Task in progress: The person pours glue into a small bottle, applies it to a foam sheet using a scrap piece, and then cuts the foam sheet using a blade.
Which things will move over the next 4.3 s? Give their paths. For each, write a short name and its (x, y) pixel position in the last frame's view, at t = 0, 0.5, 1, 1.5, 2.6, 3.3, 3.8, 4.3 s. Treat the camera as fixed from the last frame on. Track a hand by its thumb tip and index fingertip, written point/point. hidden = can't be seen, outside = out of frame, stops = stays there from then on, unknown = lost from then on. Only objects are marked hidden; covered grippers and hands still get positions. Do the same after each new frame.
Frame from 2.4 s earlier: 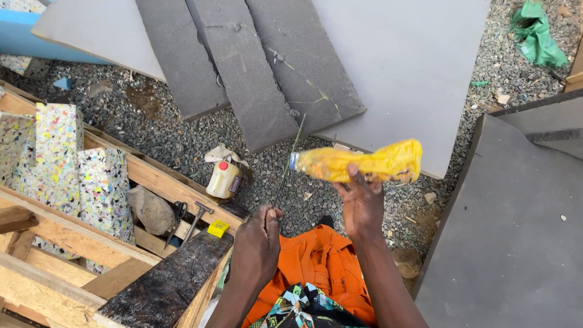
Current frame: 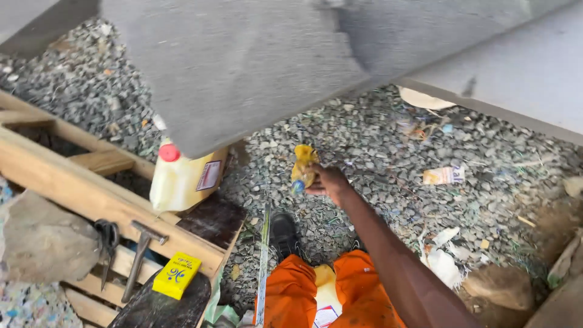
small yellow plastic bottle: (303, 168) (224, 204) stops
long thin metal blade: hidden hidden (250, 255) (286, 227) (383, 227) hidden hidden hidden
right hand: (309, 162)/(310, 173) (223, 205)/(233, 213) (250, 207)/(253, 216) (296, 318)/(286, 300) (405, 309)/(389, 323) unknown

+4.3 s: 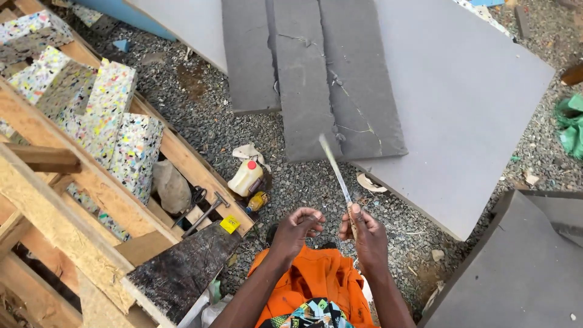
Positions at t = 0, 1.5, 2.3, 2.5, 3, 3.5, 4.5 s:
long thin metal blade: (337, 173) (256, 60) (195, 73) (196, 90) (202, 101) (206, 106) (197, 101)
left hand: (319, 216)/(321, 216) (229, 117)/(235, 121) (227, 123)/(228, 122) (214, 127)/(217, 132) (198, 119)/(201, 119) (195, 115)/(197, 117) (199, 106)/(203, 110)
right hand: (352, 208)/(343, 216) (283, 79)/(284, 95) (209, 82)/(212, 93) (205, 95)/(208, 107) (215, 112)/(218, 117) (215, 116)/(224, 119) (205, 104)/(208, 112)

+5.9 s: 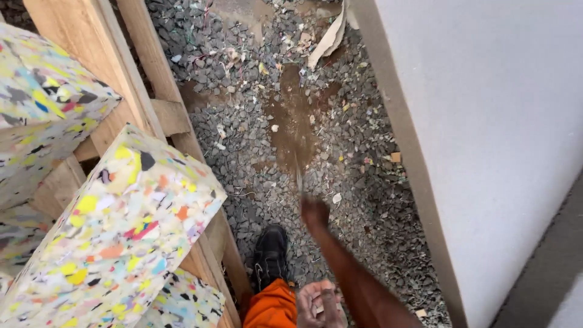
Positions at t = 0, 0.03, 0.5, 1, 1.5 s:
long thin metal blade: (298, 169) (295, 157) (289, 149) (305, 254) (297, 264)
off-white cloth rag: (329, 316) (329, 316) (329, 316) (329, 316) (306, 311)
left hand: (324, 280)/(325, 286) (324, 281)/(327, 289) (321, 285)/(324, 285) (313, 307)/outside (316, 306)/(334, 315)
right hand: (307, 190)/(303, 211) (305, 181)/(303, 202) (299, 174)/(299, 194) (322, 310)/outside (318, 310)/(322, 299)

